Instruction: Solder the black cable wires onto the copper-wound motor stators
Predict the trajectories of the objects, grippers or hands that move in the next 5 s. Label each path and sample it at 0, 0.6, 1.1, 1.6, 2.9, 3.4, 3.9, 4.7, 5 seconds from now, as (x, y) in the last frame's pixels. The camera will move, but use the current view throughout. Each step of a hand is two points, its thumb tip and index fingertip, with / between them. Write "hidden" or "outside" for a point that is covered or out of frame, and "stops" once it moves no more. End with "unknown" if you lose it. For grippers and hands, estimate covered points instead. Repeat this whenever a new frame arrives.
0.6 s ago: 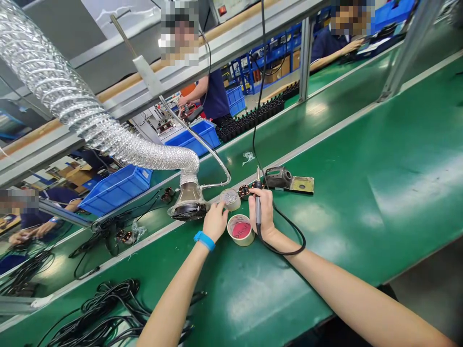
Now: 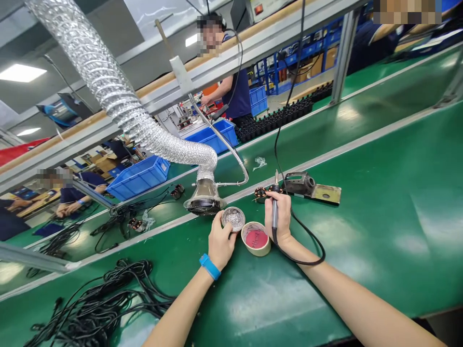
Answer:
tape roll with silvery filling: (233, 220) (210, 247) (161, 212) hidden hidden (88, 103) stops
soldering iron: (275, 209) (271, 212) (271, 209) (270, 210) (264, 212) stops
black power cable: hidden hidden hidden hidden hidden (136, 273) (146, 243) (138, 248) (138, 248)
left hand: (233, 230)/(235, 231) (217, 260)/(200, 230) (161, 218)/(143, 202) (88, 92)/(45, 83) (135, 265)/(147, 259) (134, 270)/(141, 263) (145, 244)/(154, 234) (141, 229)/(139, 224) (125, 228)/(122, 225)
right hand: (269, 200)/(267, 194) (264, 202)/(262, 195) (262, 202)/(261, 194) (261, 202)/(260, 195) (255, 206)/(255, 196) (256, 206)/(256, 195) (254, 206)/(253, 197) stops

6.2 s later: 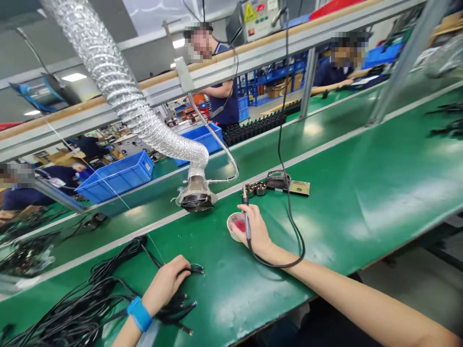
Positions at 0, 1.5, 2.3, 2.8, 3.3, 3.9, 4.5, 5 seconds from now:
tape roll with red center: (237, 227) (228, 201) stops
soldering iron: (247, 221) (262, 191) (229, 239) stops
copper-wound motor stator: (260, 189) hidden (222, 235) stops
thin solder wire: (124, 203) (136, 198) (133, 192) (142, 201) (146, 203) (139, 194) (136, 194) (143, 191)
left hand: (190, 270)/(192, 275) (205, 235)/(203, 239) (204, 232)/(207, 235) (208, 233)/(211, 238) (207, 227)/(208, 227) (207, 226)/(211, 233) (211, 236)/(213, 245) (210, 232)/(213, 246)
right hand: (235, 223)/(239, 207) (263, 192)/(255, 184) (225, 239)/(216, 230) (219, 246)/(216, 229) stops

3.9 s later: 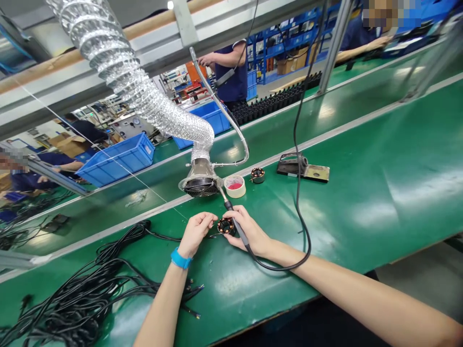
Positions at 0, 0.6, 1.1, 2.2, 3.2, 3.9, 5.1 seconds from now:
soldering iron: (237, 226) (238, 226) (238, 226) (236, 223) (230, 225) (228, 229) (232, 219)
black power cable: (135, 233) (134, 233) (133, 234) (125, 241) (134, 236) stops
left hand: (214, 213)/(217, 220) (218, 224)/(220, 232) (217, 220)/(220, 234) (211, 230)/(214, 227) (215, 225)/(217, 231) (217, 231)/(218, 237) (212, 219)/(211, 223)
right hand: (229, 235)/(223, 217) (229, 234)/(224, 217) (229, 235)/(223, 218) (224, 229)/(220, 212) (219, 225)/(217, 215) (218, 227)/(212, 217) (224, 214)/(219, 206)

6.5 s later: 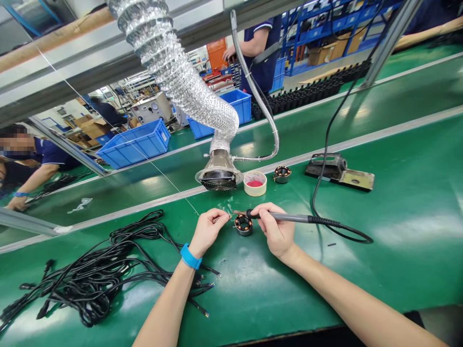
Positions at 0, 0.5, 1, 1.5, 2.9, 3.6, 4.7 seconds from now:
soldering iron: (282, 217) (281, 218) (257, 228) (246, 226) (286, 242) (290, 238) (287, 237)
right hand: (260, 209)/(252, 215) (259, 210)/(251, 216) (240, 217)/(232, 213) (237, 220)/(225, 211) (260, 225)/(251, 236) (263, 222)/(253, 232) (262, 219)/(250, 228)

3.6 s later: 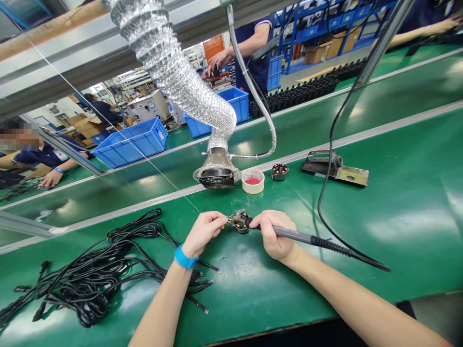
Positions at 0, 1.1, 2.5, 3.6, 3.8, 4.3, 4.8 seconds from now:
soldering iron: (288, 233) (285, 233) (244, 238) (248, 223) (252, 230) (281, 246) (280, 245)
right hand: (261, 218)/(252, 229) (260, 216)/(249, 225) (237, 228)/(222, 220) (237, 225)/(231, 207) (240, 224)/(236, 215) (256, 229)/(250, 236) (256, 229)/(249, 236)

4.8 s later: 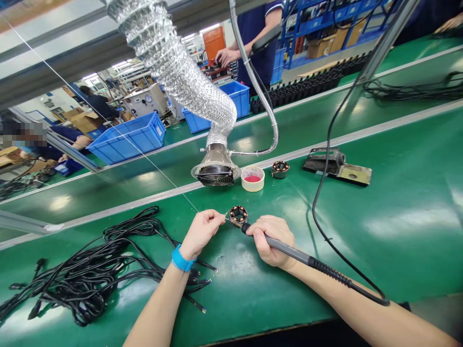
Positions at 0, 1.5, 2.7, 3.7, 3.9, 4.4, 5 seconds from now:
soldering iron: (281, 246) (283, 243) (280, 241) (286, 240) (286, 239) (283, 239) (289, 235)
right hand: (255, 229)/(248, 236) (257, 225)/(249, 232) (255, 225)/(247, 232) (259, 222)/(250, 230) (260, 221)/(251, 230) (257, 223)/(249, 232) (263, 218)/(253, 227)

